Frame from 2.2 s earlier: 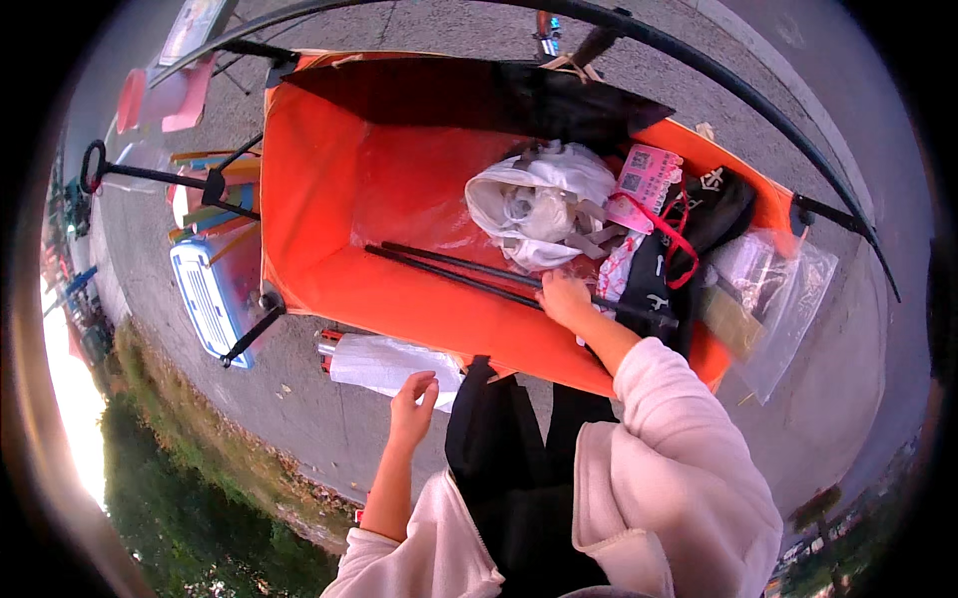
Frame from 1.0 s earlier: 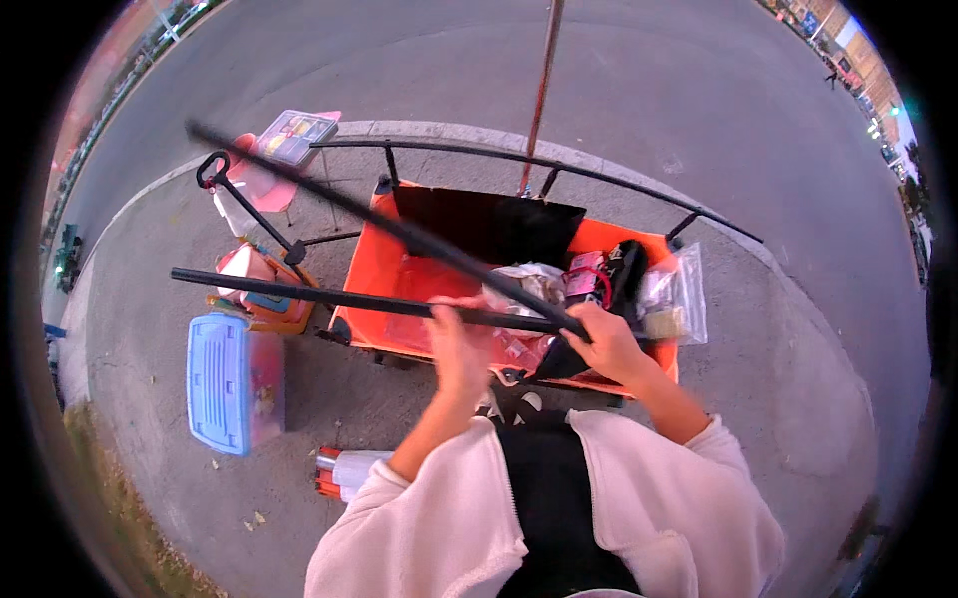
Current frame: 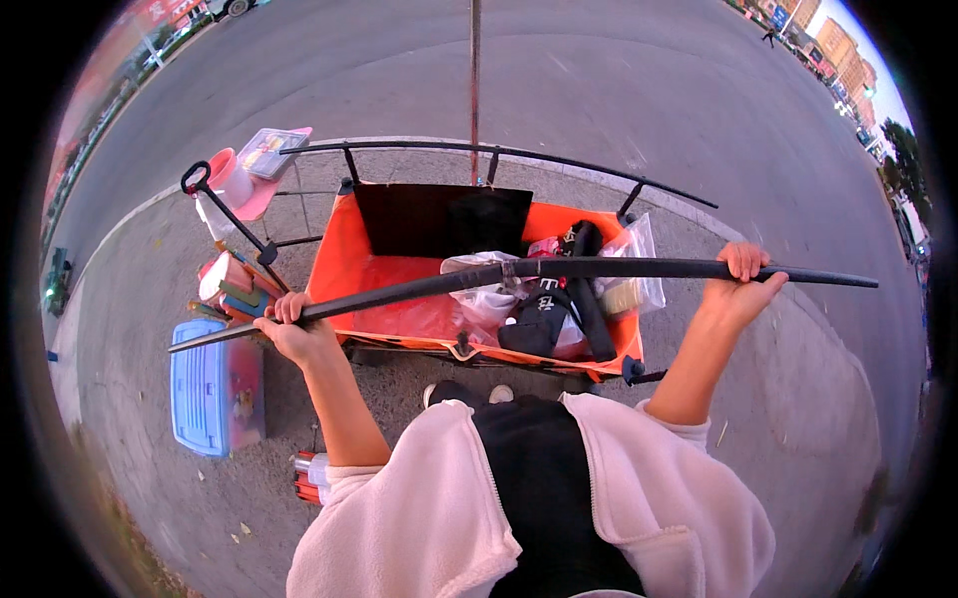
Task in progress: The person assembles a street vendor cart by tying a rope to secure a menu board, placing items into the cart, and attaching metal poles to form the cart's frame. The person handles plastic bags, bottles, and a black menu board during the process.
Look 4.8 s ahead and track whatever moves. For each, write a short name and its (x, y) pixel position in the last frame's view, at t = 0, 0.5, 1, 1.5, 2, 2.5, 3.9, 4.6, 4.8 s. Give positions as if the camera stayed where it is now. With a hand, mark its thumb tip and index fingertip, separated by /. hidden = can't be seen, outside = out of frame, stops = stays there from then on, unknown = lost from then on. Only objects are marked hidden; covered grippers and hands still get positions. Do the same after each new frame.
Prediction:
black two-section metal pole: (509, 269) (448, 268) (445, 257) (439, 253) (435, 309) (459, 308) (403, 327) (402, 323) (385, 325)
left hand: (251, 323)/(270, 311) (214, 321)/(229, 307) (258, 280)/(277, 276) (250, 251)/(269, 261) (275, 274)/(294, 290) (308, 299)/(330, 312) (333, 326)/(323, 325) (291, 310)/(287, 308) (292, 314)/(289, 309)
right hand: (790, 278)/(765, 266) (714, 235)/(684, 231) (595, 261)/(608, 218) (532, 278)/(572, 258) (536, 332)/(563, 321) (552, 312)/(573, 304) (520, 345)/(542, 344) stops

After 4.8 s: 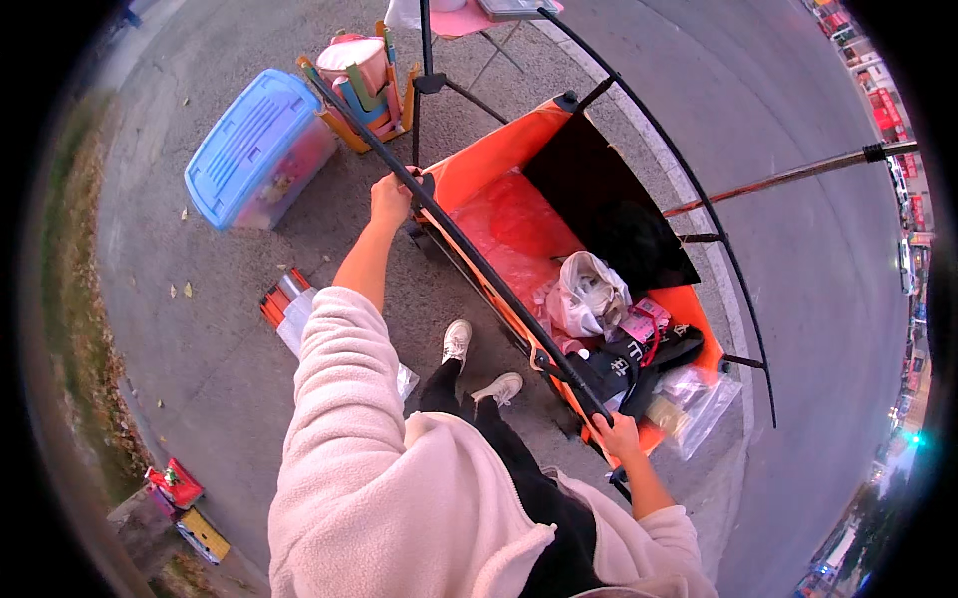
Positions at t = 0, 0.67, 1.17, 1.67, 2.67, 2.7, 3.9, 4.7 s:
black two-section metal pole: (506, 290) (511, 298) (570, 381) (591, 419) (591, 414) (593, 414) (596, 416) (593, 422)
left hand: (414, 180)/(415, 172) (406, 182)/(407, 171) (556, 371)/(585, 349) (547, 368)/(556, 357) (544, 360)/(551, 347) (544, 360)/(551, 347) (552, 366)/(556, 354) (548, 370)/(559, 361)
right hand: (595, 415)/(603, 427) (592, 421)/(603, 432) (583, 417)/(593, 424) (629, 490)/(634, 495) (636, 477)/(638, 481) (636, 479)/(638, 482) (641, 478)/(641, 482) (641, 485)/(642, 483)

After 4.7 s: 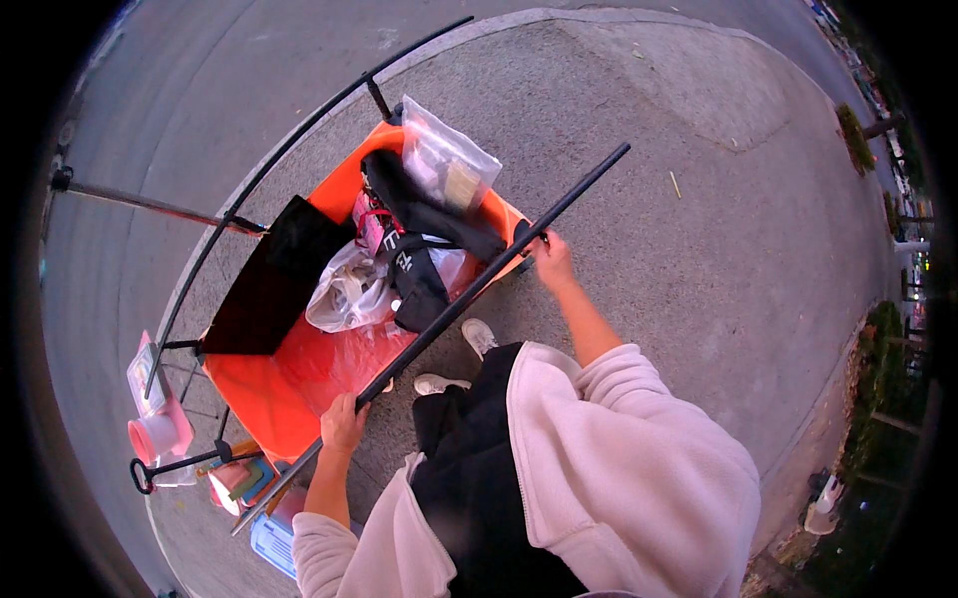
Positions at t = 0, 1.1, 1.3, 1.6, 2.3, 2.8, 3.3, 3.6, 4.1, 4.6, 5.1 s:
black two-section metal pole: (437, 326) (438, 326) (437, 327) (437, 327) (437, 327) (435, 326) (436, 327) (434, 328) (426, 338) (400, 361) (352, 404)
left hand: (367, 407)/(355, 400) (365, 408)/(354, 400) (366, 409)/(355, 401) (365, 407)/(354, 399) (366, 408)/(354, 399) (366, 407)/(354, 398) (366, 407)/(355, 397) (367, 408)/(355, 397) (368, 406)/(354, 399) (371, 402)/(359, 393) (377, 387)/(369, 383)
right hand: (533, 238)/(535, 230) (525, 244)/(532, 237) (528, 237)/(533, 229) (534, 235)/(533, 224) (540, 241)/(532, 227) (530, 232)/(543, 233) (527, 229)/(545, 234) (528, 232)/(545, 234) (460, 317)/(452, 290) (465, 312)/(458, 302) (460, 314)/(443, 294)

